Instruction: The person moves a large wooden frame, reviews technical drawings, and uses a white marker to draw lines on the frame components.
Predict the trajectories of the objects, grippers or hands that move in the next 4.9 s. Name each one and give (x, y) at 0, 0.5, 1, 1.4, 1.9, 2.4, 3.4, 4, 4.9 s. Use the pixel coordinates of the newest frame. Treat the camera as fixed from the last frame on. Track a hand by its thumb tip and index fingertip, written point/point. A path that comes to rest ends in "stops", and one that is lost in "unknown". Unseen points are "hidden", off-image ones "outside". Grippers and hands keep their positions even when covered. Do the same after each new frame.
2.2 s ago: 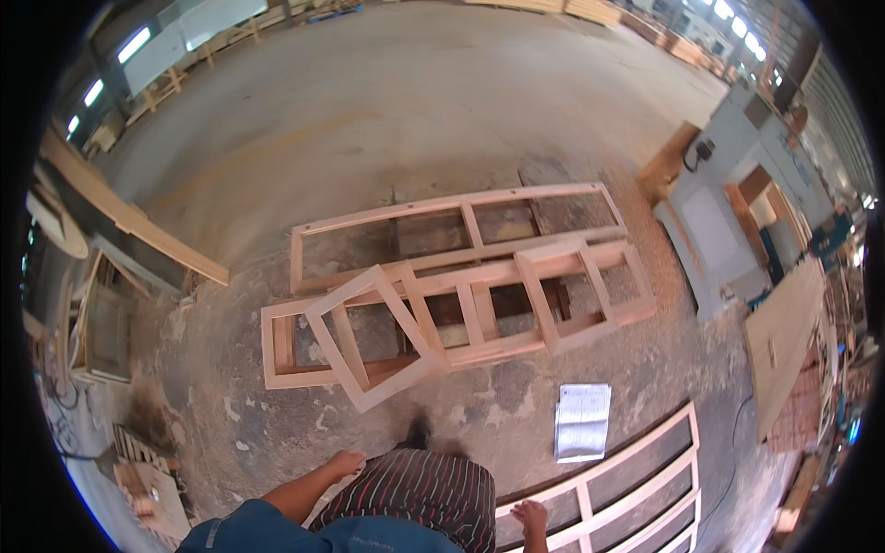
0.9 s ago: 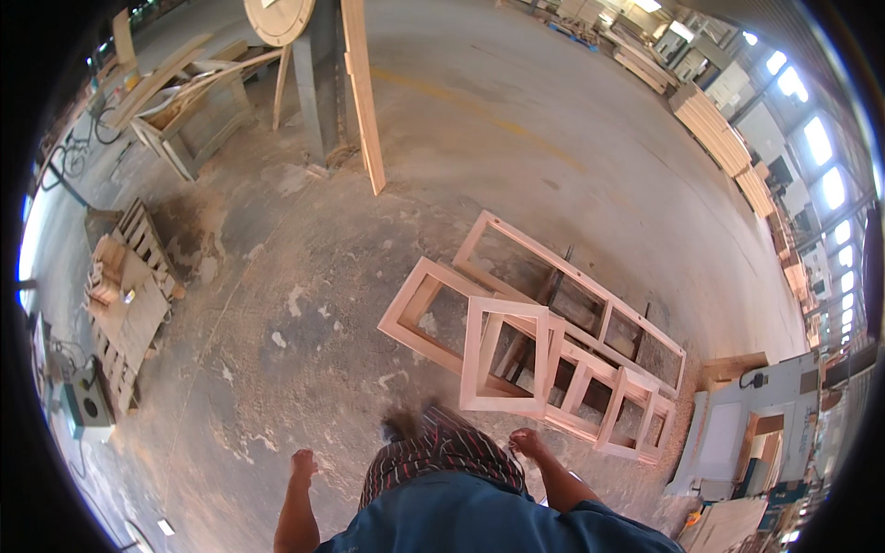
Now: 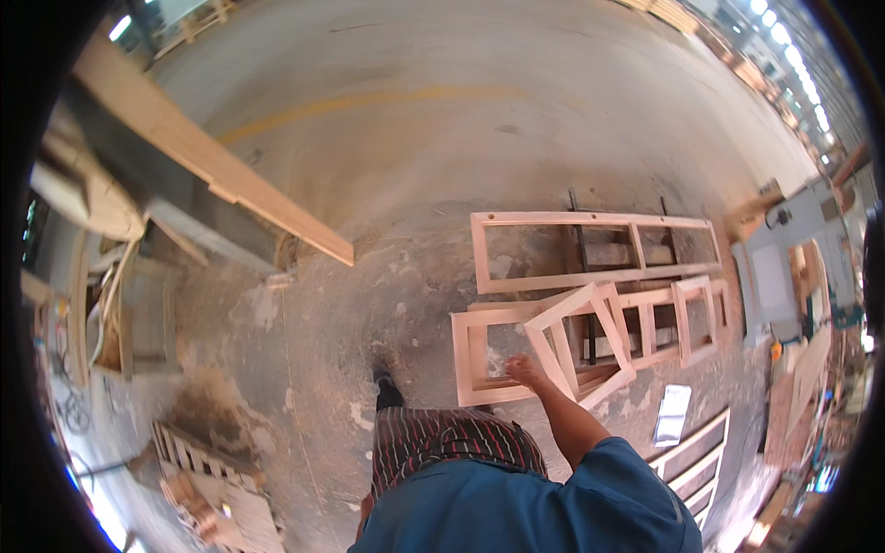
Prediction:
long wooden door frame with crossbar: (636, 246) (636, 246) (636, 246) (636, 246) (636, 246) (591, 244) (651, 212) (677, 98) (707, 21)
left hand: (378, 492)/(375, 487) (271, 334)/(276, 339) (318, 266)/(314, 270) (378, 182)/(372, 189) (430, 179)/(424, 183) (427, 207)/(432, 201) (431, 182)/(434, 171) (589, 93)/(599, 90) outside
right hand: (504, 370)/(505, 370) (476, 430)/(475, 431) (487, 277)/(482, 279) (517, 293)/(514, 296) (471, 284)/(466, 291) (485, 256)/(486, 263) (481, 205)/(490, 216) (558, 75)/(587, 99) outside

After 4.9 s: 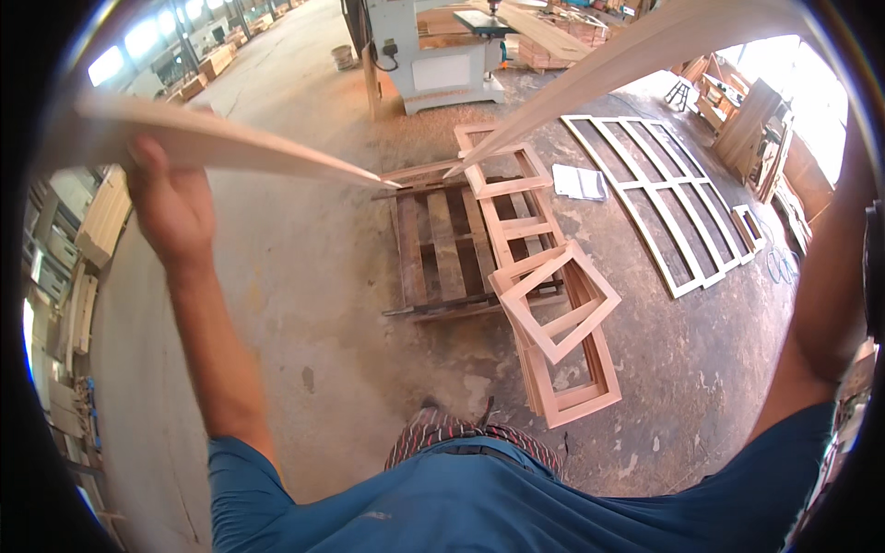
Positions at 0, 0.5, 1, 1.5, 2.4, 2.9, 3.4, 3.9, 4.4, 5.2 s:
long wooden door frame with crossbar: (422, 171) (367, 118) (413, 90) (377, 114) (426, 74) (720, 343) (745, 404) (756, 415) (748, 370) (720, 274)
right hand: outside outside (516, 6)/(510, 7) (476, 77)/(474, 83) outside (865, 314)/(862, 309) (786, 451)/(778, 453) (785, 432)/(777, 447) (780, 375)/(780, 389) (740, 286)/(743, 287)

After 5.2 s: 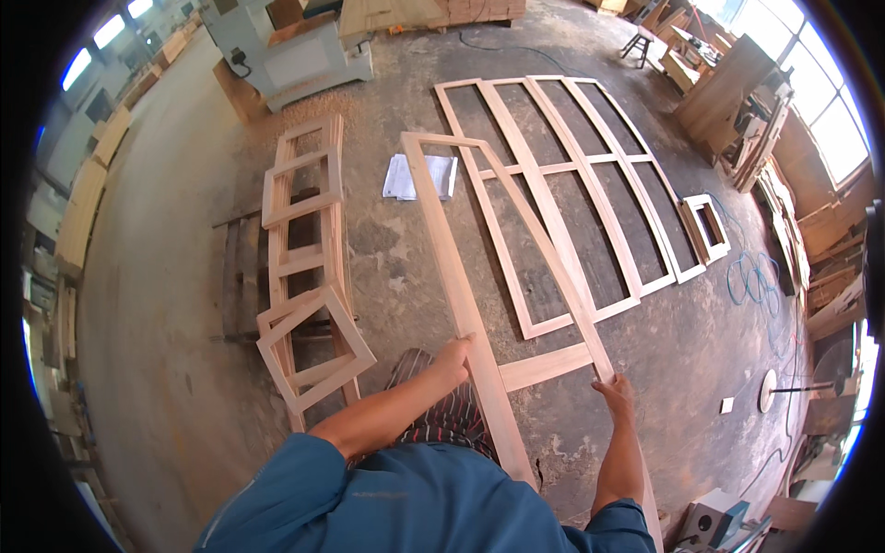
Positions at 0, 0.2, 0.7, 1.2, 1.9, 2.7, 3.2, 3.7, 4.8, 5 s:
long wooden door frame with crossbar: (545, 366) (531, 324) (488, 225) (467, 168) (438, 104) (454, 125) (454, 135) stops
stapled technical drawings: (423, 177) (423, 177) (423, 177) (423, 177) (423, 177) (423, 177) (423, 183) (397, 181) (382, 172) (412, 146)
left hand: (472, 334)/(476, 336) (464, 305)/(466, 306) (437, 224)/(436, 225) (426, 162)/(423, 165) (401, 146)/(405, 153) (431, 195)/(428, 197) (451, 195)/(440, 194) (407, 195)/(404, 197) (362, 170)/(358, 169) (399, 149)/(397, 147)
right hand: (595, 385)/(609, 382) (587, 351)/(603, 346) (550, 290)/(562, 293) (504, 250)/(516, 254) (425, 177)/(435, 192) (450, 192)/(460, 200) (440, 196)/(450, 209) (435, 206)/(446, 206) (406, 194)/(398, 203) (409, 148)/(419, 160)

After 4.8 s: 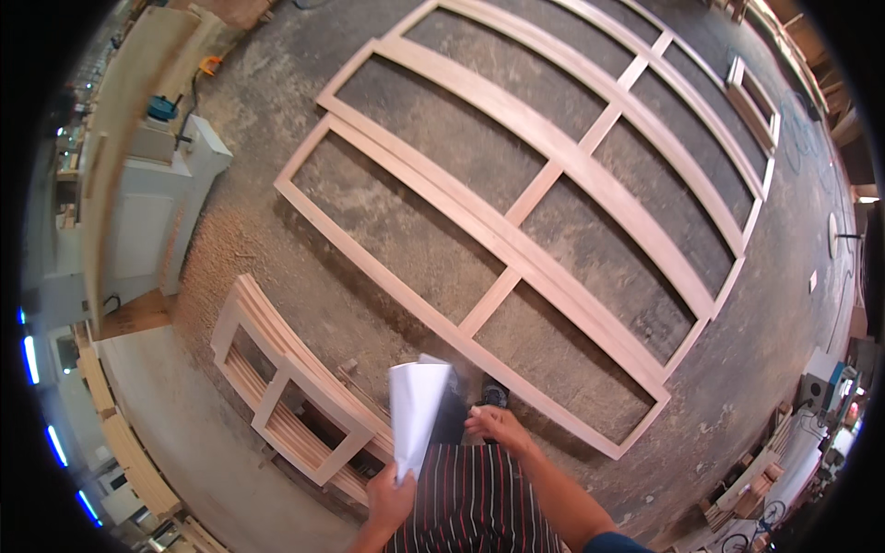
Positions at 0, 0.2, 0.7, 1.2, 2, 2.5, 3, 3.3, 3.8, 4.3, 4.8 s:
stapled technical drawings: (418, 412) (448, 404) (596, 363) outside hidden hidden outside outside outside outside outside
left hand: (409, 473)/(402, 476) (463, 474)/(456, 473) (458, 443)/(457, 406) (278, 160)/(293, 155) outside unknown
right hand: (477, 411)/(470, 416) (466, 439)/(484, 410) (689, 354)/(704, 322) outside unknown

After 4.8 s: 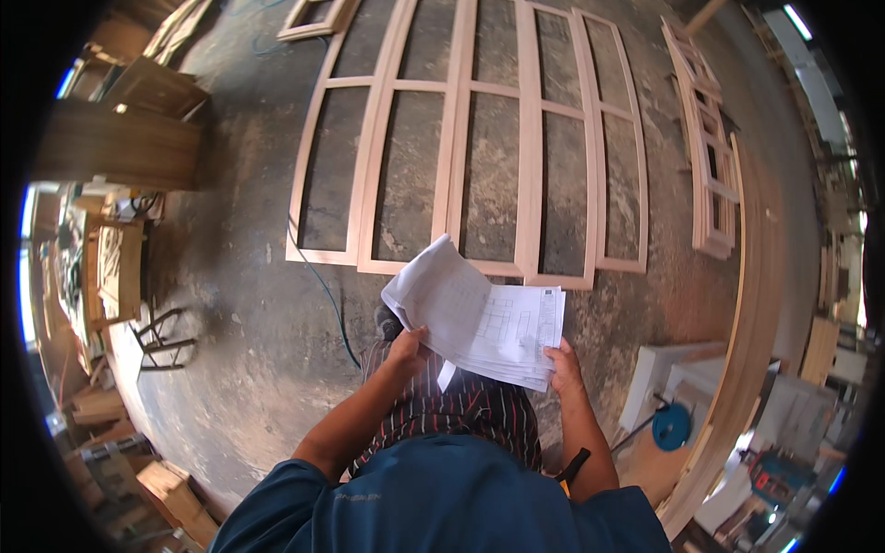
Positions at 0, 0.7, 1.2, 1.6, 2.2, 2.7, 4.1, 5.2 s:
stapled technical drawings: (477, 318) (454, 325) (440, 297) (440, 263) (465, 245) (459, 251) (457, 217) (457, 217)
left hand: (424, 325)/(427, 320) (407, 335)/(409, 330) (393, 307)/(397, 304) (399, 282)/(400, 281) (432, 274)/(432, 271) (426, 282)/(431, 283) (389, 225)/(390, 228) (345, 248)/(330, 247)
right hand: (545, 350)/(543, 332) (508, 352)/(506, 338) (498, 329)/(496, 317) (496, 283)/(493, 274) (511, 278)/(513, 272) (502, 271)/(510, 271) (455, 257)/(456, 257) (448, 261)/(445, 257)

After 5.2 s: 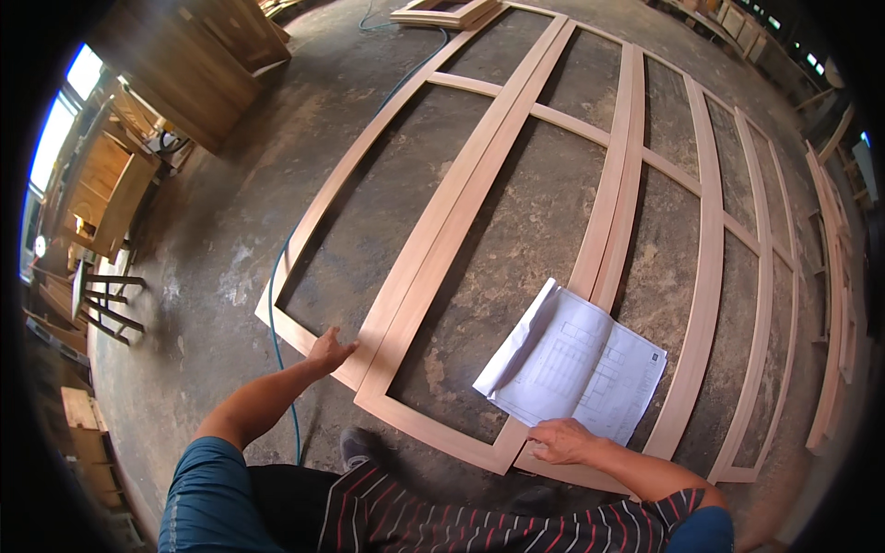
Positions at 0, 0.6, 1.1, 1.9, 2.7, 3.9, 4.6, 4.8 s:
long wooden door frame with crossbar: (463, 84) (412, 165) (474, 80) (350, 114) (355, 92) (362, 139) (462, 84) (463, 87)
left hand: (359, 347)/(337, 332) (360, 337)/(351, 342) (368, 345)/(345, 339) (216, 244)/(237, 256) (186, 247)/(186, 256) (254, 308)/(257, 287) (351, 347)/(334, 321) (354, 340)/(333, 322)
right hand: (536, 451)/(532, 441) (499, 466)/(497, 460) (512, 460)/(508, 450) (520, 450)/(519, 445) (515, 444)/(516, 440) (510, 446)/(511, 442) (515, 449)/(518, 444) (516, 448)/(520, 444)

